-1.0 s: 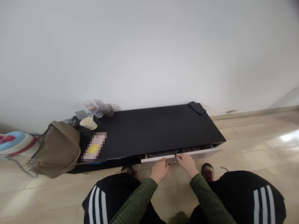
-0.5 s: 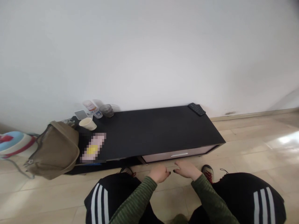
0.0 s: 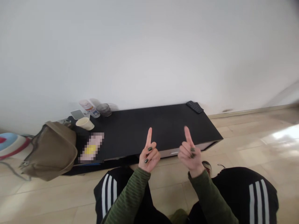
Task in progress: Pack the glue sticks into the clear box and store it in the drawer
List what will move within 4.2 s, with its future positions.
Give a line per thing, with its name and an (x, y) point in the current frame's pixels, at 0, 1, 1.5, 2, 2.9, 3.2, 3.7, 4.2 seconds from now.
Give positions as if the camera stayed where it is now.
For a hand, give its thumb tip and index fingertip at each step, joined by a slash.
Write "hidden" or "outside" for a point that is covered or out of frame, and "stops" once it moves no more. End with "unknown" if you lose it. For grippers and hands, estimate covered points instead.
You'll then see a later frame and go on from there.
white drawer with handle: (174, 152) (180, 158) (182, 160) (185, 172) (178, 157) (175, 152) stops
clear plastic box with orange handle and latches: hidden hidden (162, 157) (164, 169) (182, 138) (165, 128) stops
left hand: (153, 150)/(151, 133) (163, 164)/(160, 148) (170, 170)/(170, 168) (184, 202)/(179, 200) unknown

